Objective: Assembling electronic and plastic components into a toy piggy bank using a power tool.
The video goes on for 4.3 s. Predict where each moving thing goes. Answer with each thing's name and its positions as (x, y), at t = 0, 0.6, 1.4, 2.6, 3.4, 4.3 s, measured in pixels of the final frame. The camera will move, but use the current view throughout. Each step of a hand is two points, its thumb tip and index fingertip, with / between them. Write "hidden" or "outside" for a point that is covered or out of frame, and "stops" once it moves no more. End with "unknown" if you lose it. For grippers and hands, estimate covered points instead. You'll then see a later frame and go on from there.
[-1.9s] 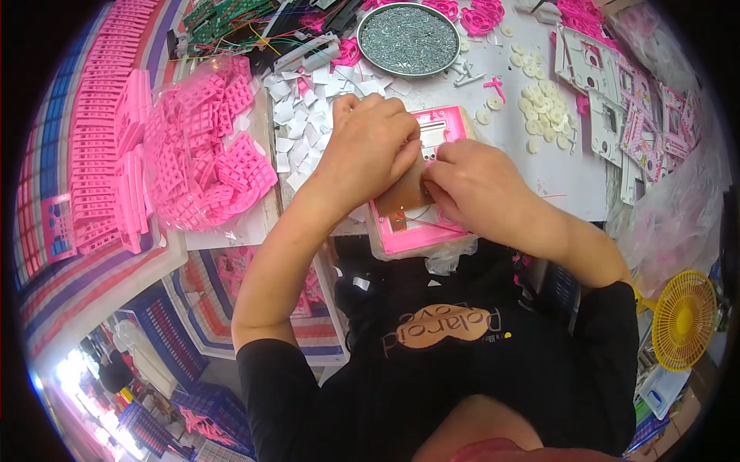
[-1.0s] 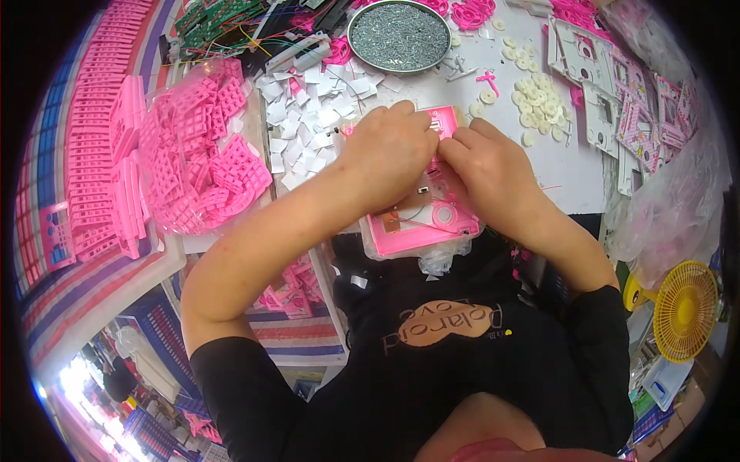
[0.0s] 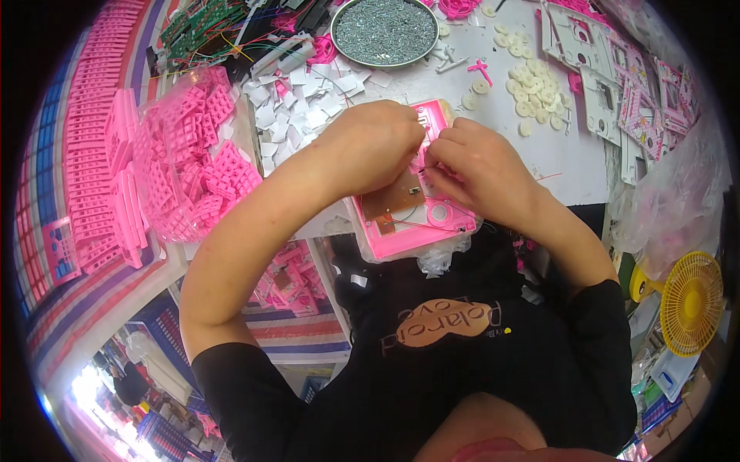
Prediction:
left hand: (410, 152)/(404, 144) (395, 142)/(391, 136) (397, 128)/(400, 117) (378, 144)/(377, 136) (385, 162)/(375, 159) (369, 158)/(365, 153)
right hand: (435, 173)/(440, 163) (420, 155)/(423, 144) (440, 174)/(429, 161) (391, 142)/(386, 127) (418, 172)/(398, 128) outside

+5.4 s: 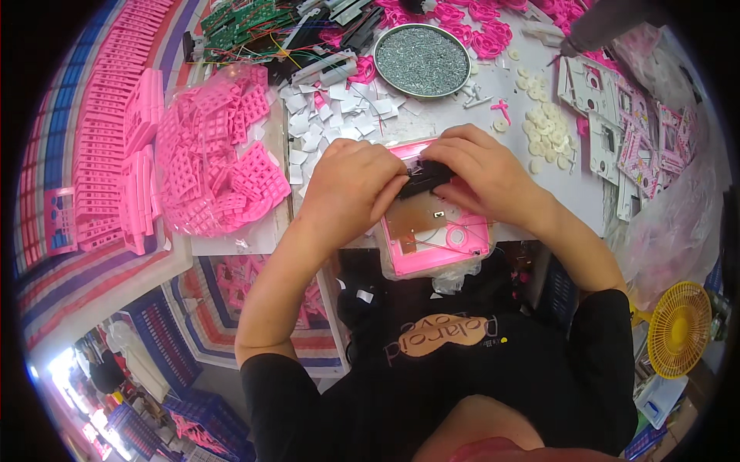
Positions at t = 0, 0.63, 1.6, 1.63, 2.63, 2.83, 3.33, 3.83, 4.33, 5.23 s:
black and grey motor mechanism: (425, 177) (416, 182) (416, 192) (415, 194) (419, 188) (419, 188) (422, 186) (420, 185) (415, 188) (409, 197)
right hand: (442, 189)/(429, 153) (439, 191)/(422, 162) (444, 203)/(430, 183) (444, 204)/(430, 184) (453, 198)/(441, 183) (454, 198)/(440, 181) (447, 198)/(433, 175) (444, 200)/(438, 182) (448, 201)/(433, 176) (452, 206)/(441, 190)

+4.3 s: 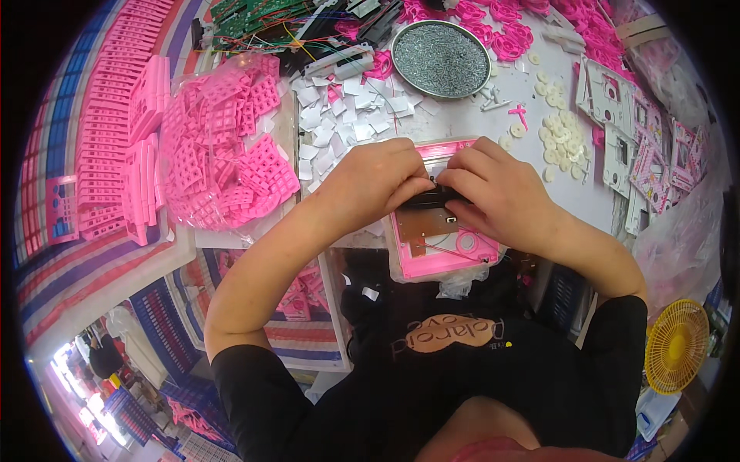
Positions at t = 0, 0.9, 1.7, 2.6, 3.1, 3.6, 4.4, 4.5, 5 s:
black and grey motor mechanism: (431, 195) (425, 203) (461, 191) (461, 191) (451, 195) (440, 195) (438, 192) (439, 192) (444, 193)
grey electric screwdriver: (650, 41) (650, 41) hidden (658, 206) (642, 219) (607, 222) (583, 236) (581, 242) (580, 287)
left hand: (424, 187)/(414, 178) (427, 184)/(419, 181) (438, 68)/(431, 62) (452, 199)/(453, 194) (451, 213)/(439, 191) (439, 226)/(423, 191) (447, 229)/(425, 190) stops
right hand: (461, 206)/(448, 180) (465, 212)/(455, 195) unknown

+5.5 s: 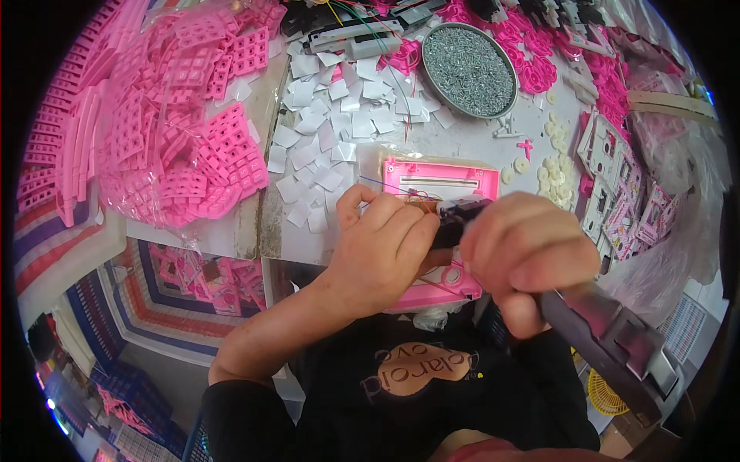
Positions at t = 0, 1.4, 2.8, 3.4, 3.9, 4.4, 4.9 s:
pink plastic piggy bank panel: (437, 236) (437, 236) (437, 236) (437, 236) (437, 236) (338, 274) hidden
brown circuit board with wires: (435, 258) (435, 258) (435, 258) (435, 258) (435, 258) (325, 309) hidden
black and grey motor mechanism: (453, 223) (462, 188) (490, 198) (490, 198) (490, 198) (315, 267) hidden
grey electric screwdriver: (601, 341) hidden (664, 112) (701, 303) (628, 216) hidden hidden
left hand: (440, 255)/(432, 222) (416, 233)/(414, 178) (484, 80)/(469, 75) (476, 217)/(481, 208) (447, 207)/(448, 181) (266, 295)/(250, 251) (295, 304)/(295, 274)
right hand: (496, 315)/(523, 275) (474, 201)/(466, 172) (661, 121)/(641, 42) (627, 283)/(632, 203) (512, 177)/(524, 150) (602, 82)/(599, 69) (609, 97)/(612, 88)

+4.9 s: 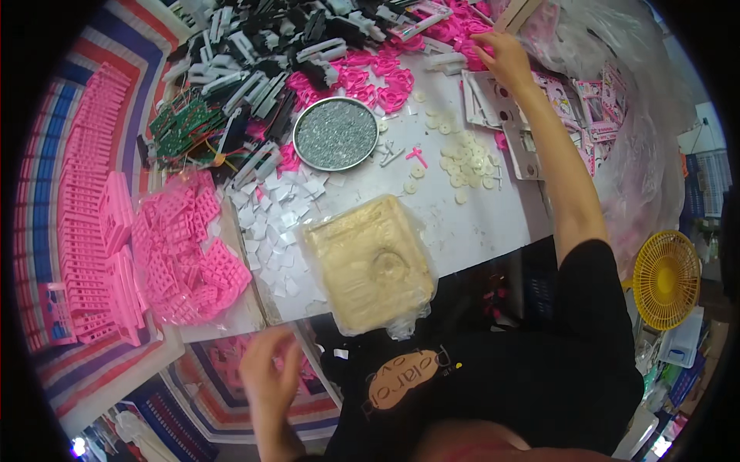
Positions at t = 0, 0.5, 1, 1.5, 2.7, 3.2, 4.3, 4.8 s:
pink plastic piggy bank panel: hidden hidden hidden (124, 305) (249, 210) (326, 224) (335, 227) (336, 241)
Hello Kitty printed faceplate: hidden hidden hidden hidden (566, 109) (345, 267) (331, 262) (334, 258)
left hand: (295, 350)/(286, 331) (388, 285)/(391, 274) (399, 315)/(394, 280) (124, 293)/(102, 295) (219, 257)/(189, 220) (316, 276)/(319, 255) (344, 276)/(257, 236) (309, 255)/(250, 231)
right hand: (466, 50)/(464, 40) (397, 268)/(397, 251) (397, 256)/(394, 247) (394, 254)/(395, 248) (582, 114)/(582, 104) (383, 241)/(380, 174) (361, 284)/(346, 216) (375, 287)/(343, 225)

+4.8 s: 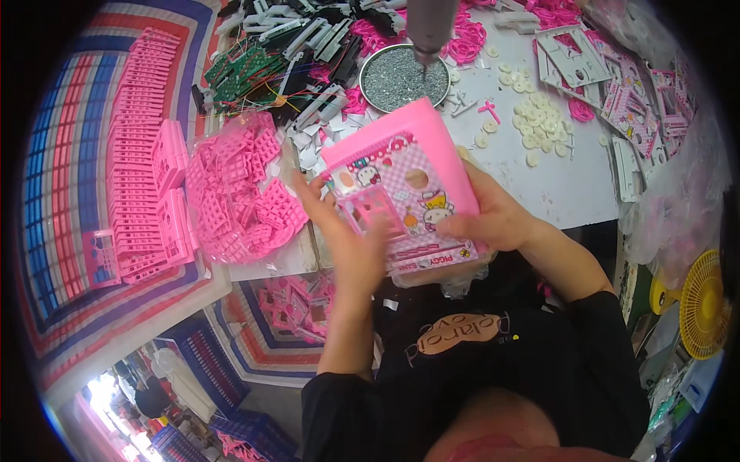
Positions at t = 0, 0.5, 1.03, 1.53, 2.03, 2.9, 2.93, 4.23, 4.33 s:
pink plastic piggy bank panel: (402, 185) (377, 173) (375, 182) (375, 182) (381, 174) (399, 165) (398, 164) (428, 212) (429, 210)
Hello Kitty printed faceplate: (399, 202) (375, 192) (365, 202) (362, 206) (375, 190) (392, 181) (390, 178) hidden hidden
left hand: (373, 197)/(313, 169) (302, 190)/(312, 170) (300, 189)/(317, 170) (296, 193)/(320, 167) (298, 192)/(315, 168) (316, 178)/(358, 183) (317, 175)/(360, 184) (416, 255)/(436, 224) (430, 260)/(445, 227)
right hand: (438, 236)/(412, 169) (449, 252)/(426, 190) (441, 267)/(417, 210) (435, 267)/(420, 215) (444, 233)/(434, 199) (451, 240)/(444, 196) (451, 237)/(443, 193) (462, 211)/(444, 179) (481, 188)/(469, 156)

